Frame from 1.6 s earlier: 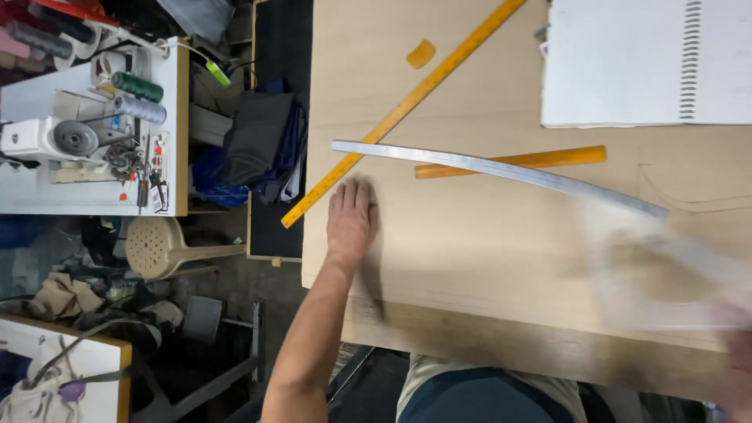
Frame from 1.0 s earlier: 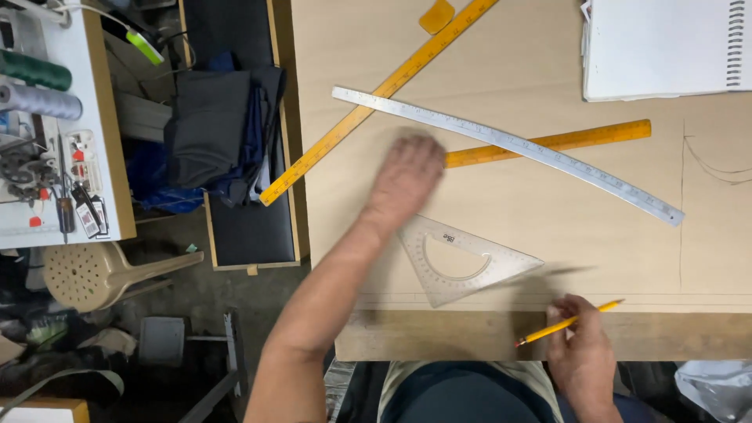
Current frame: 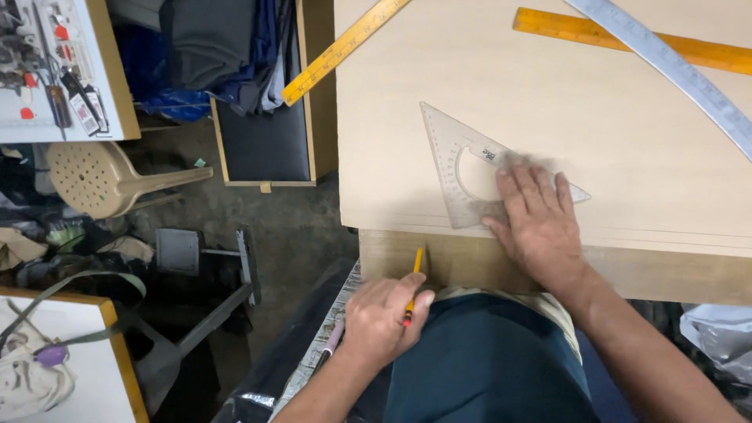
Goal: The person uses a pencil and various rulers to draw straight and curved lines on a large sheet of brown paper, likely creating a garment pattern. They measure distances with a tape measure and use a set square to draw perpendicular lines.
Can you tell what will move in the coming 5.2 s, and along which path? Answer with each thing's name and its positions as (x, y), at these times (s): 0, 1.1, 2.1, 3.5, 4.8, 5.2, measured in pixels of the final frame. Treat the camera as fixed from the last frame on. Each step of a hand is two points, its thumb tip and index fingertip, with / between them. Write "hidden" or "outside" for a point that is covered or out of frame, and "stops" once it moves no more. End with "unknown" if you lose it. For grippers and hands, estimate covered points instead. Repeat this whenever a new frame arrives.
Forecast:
clear plastic set square: (485, 176) (467, 166) (464, 169) (469, 169) (483, 93) (480, 92)
yellow pencil with red eraser: (414, 286) (420, 160) (422, 160) (415, 141) (392, 237) (391, 211)
left hand: (431, 297)/(425, 275) (430, 189)/(431, 159) (432, 189)/(434, 160) (422, 157)/(418, 125) (394, 253)/(394, 224) (394, 228)/(393, 198)
right hand: (484, 221)/(501, 171) (462, 204)/(493, 163) (438, 201)/(471, 148) (440, 202)/(466, 145) (449, 125)/(481, 58) (446, 124)/(480, 57)

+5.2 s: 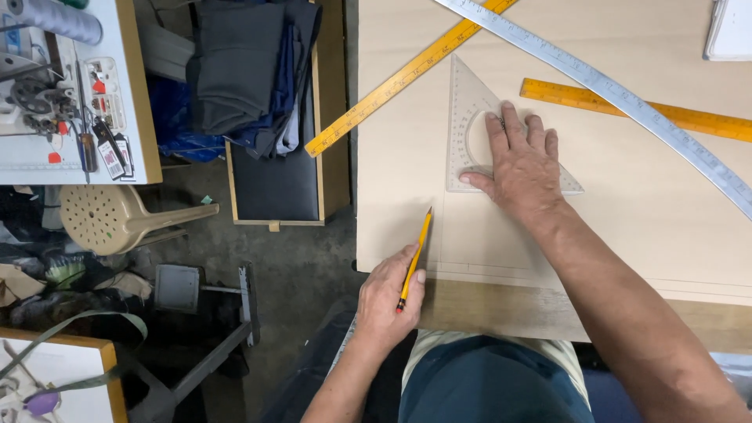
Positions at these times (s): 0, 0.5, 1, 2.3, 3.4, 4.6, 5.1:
clear plastic set square: (491, 145) (490, 143) (492, 143) (486, 240) (480, 262) (579, 246) (668, 261)
yellow pencil with red eraser: (415, 258) (424, 221) (428, 214) (407, 329) (434, 320) (476, 291) (616, 276)
left hand: (419, 276)/(416, 246) (430, 237)/(428, 209) (435, 229)/(431, 202) (408, 336)/(411, 317) (442, 335)/(439, 311) (484, 293)/(480, 260) (651, 304)/(647, 238)
right hand: (462, 174)/(492, 116) (464, 177)/(491, 120) (465, 175)/(492, 120) (463, 266)/(485, 212) (452, 287)/(480, 236) (560, 266)/(577, 219) (620, 293)/(614, 274)

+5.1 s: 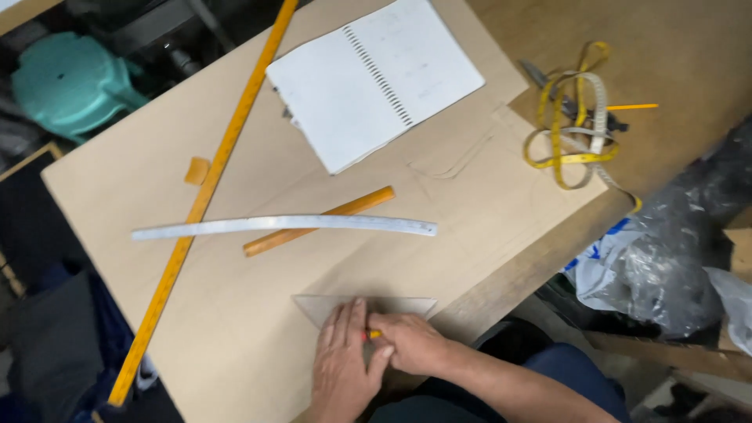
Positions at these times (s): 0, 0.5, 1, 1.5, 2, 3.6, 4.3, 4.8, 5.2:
clear plastic set square: (367, 315) (390, 288) (401, 272) (402, 271) (407, 275) stops
yellow pencil with red eraser: (374, 334) (498, 273) (622, 168) (604, 109) (636, 86) (435, 325) (385, 384) (351, 412) outside
yellow and white tape measure: (576, 127) (576, 127) (576, 127) (574, 124) (599, 113) (559, 193) (353, 397) outside outside
left hand: (388, 345)/(360, 302) (390, 317)/(367, 284) (430, 312)/(417, 290) (450, 302)/(437, 282) (539, 215)/(527, 191) (306, 318)/(316, 320) (258, 339)/(239, 317) (229, 330)/(211, 303) (234, 341)/(213, 304)
right hand: (384, 343)/(371, 334) (497, 284)/(494, 275) (623, 176)/(627, 174) (603, 113)/(604, 124) (612, 97)/(604, 101) (430, 333)/(429, 330) (374, 397)/(374, 391) outside outside

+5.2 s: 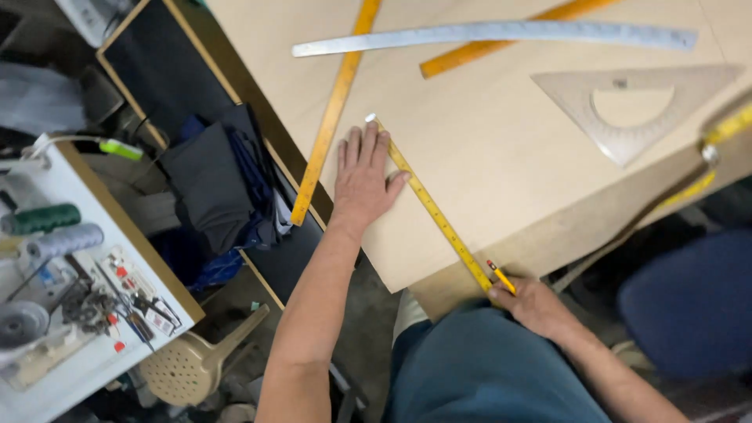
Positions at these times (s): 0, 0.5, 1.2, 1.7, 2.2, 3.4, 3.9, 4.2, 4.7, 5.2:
yellow pencil with red eraser: (502, 277) (497, 291) (500, 293) (500, 295) (533, 294) (407, 126) (473, 246) (509, 227) outside outside
curved metal ruler: (493, 32) (493, 32) (493, 32) (493, 32) (493, 32) (493, 32) (493, 32) (493, 32) (467, 35) (453, 67)
short orange wooden ruler: (517, 33) (517, 33) (517, 33) (517, 33) (517, 33) (517, 33) (517, 33) (517, 33) (518, 29) (506, 53)
yellow and white tape measure: (488, 288) (496, 305) (496, 305) (495, 305) (489, 296) (434, 253) (450, 253) (695, 148) outside outside
left hand: (408, 176)/(385, 134) (410, 179)/(390, 139) (409, 181)/(389, 138) (410, 181)/(389, 139) (410, 180)/(388, 136) (407, 179)/(388, 139) (406, 176)/(386, 140) (433, 159)/(427, 154) (477, 68)/(489, 23) (475, 63)/(475, 48)
right hand: (493, 294)/(490, 302) (481, 302)/(489, 320) (484, 304)/(489, 325) (483, 304)/(488, 322) (518, 297)/(528, 301) (389, 119)/(383, 114) (446, 261)/(458, 226) (503, 223)/(495, 204) outside outside

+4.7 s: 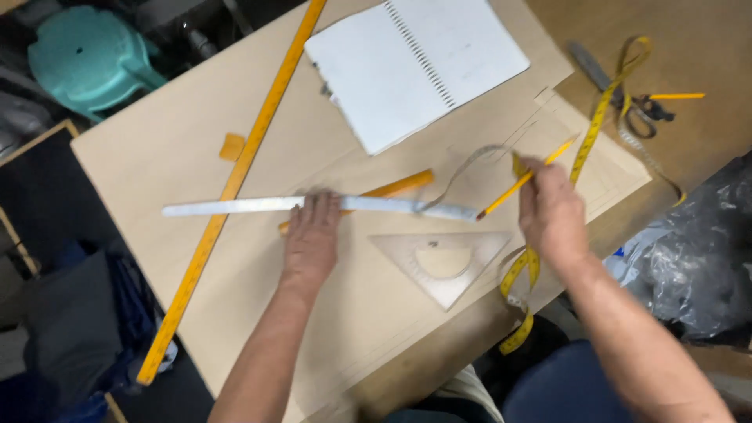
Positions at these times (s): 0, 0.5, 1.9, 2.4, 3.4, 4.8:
clear plastic set square: (442, 261) (442, 261) (442, 261) (452, 263) (513, 239) (513, 239)
yellow pencil with red eraser: (525, 177) (586, 214) (603, 152) (460, 282) (290, 343) (188, 303)
curved metal ruler: (320, 203) (318, 221) (431, 63) stops
short orange wooden ruler: (357, 202) (359, 212) (452, 68) stops
long yellow ruler: (246, 159) (246, 159) (255, 136) (191, 140) (307, 237) (294, 239)
yellow and white tape measure: (535, 235) (609, 147) hidden (607, 110) stops
left hand: (324, 232)/(331, 199) (327, 224)/(330, 211) (248, 181)/(230, 175) (180, 209)/(167, 194) (281, 351)/(280, 329) (198, 345)/(197, 309)
right hand: (526, 186)/(526, 162) (563, 210)/(594, 194) (573, 146)/(582, 128) (440, 288)/(452, 262) (312, 341)/(301, 315) (392, 193)/(433, 167)

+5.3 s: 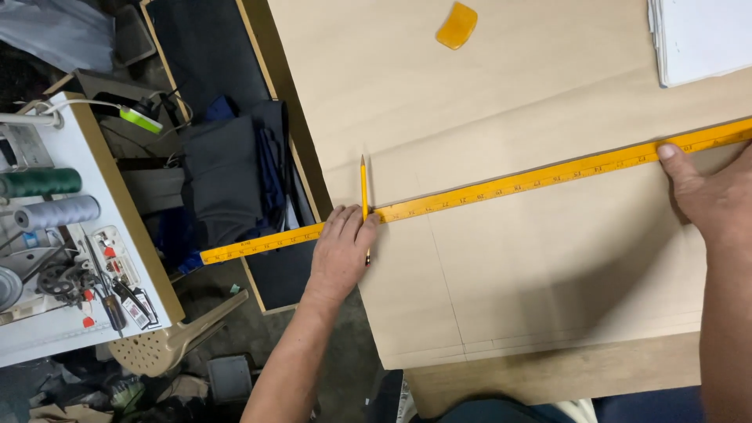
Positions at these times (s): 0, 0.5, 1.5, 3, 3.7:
yellow pencil with red eraser: (365, 208) (368, 210) outside (331, 235) (330, 235)
long yellow ruler: (517, 183) (528, 180) (578, 170) (541, 159) (528, 159)
left hand: (363, 227)/(372, 216) (369, 227)/(377, 217) outside (355, 209)/(354, 189) (357, 209)/(355, 191)

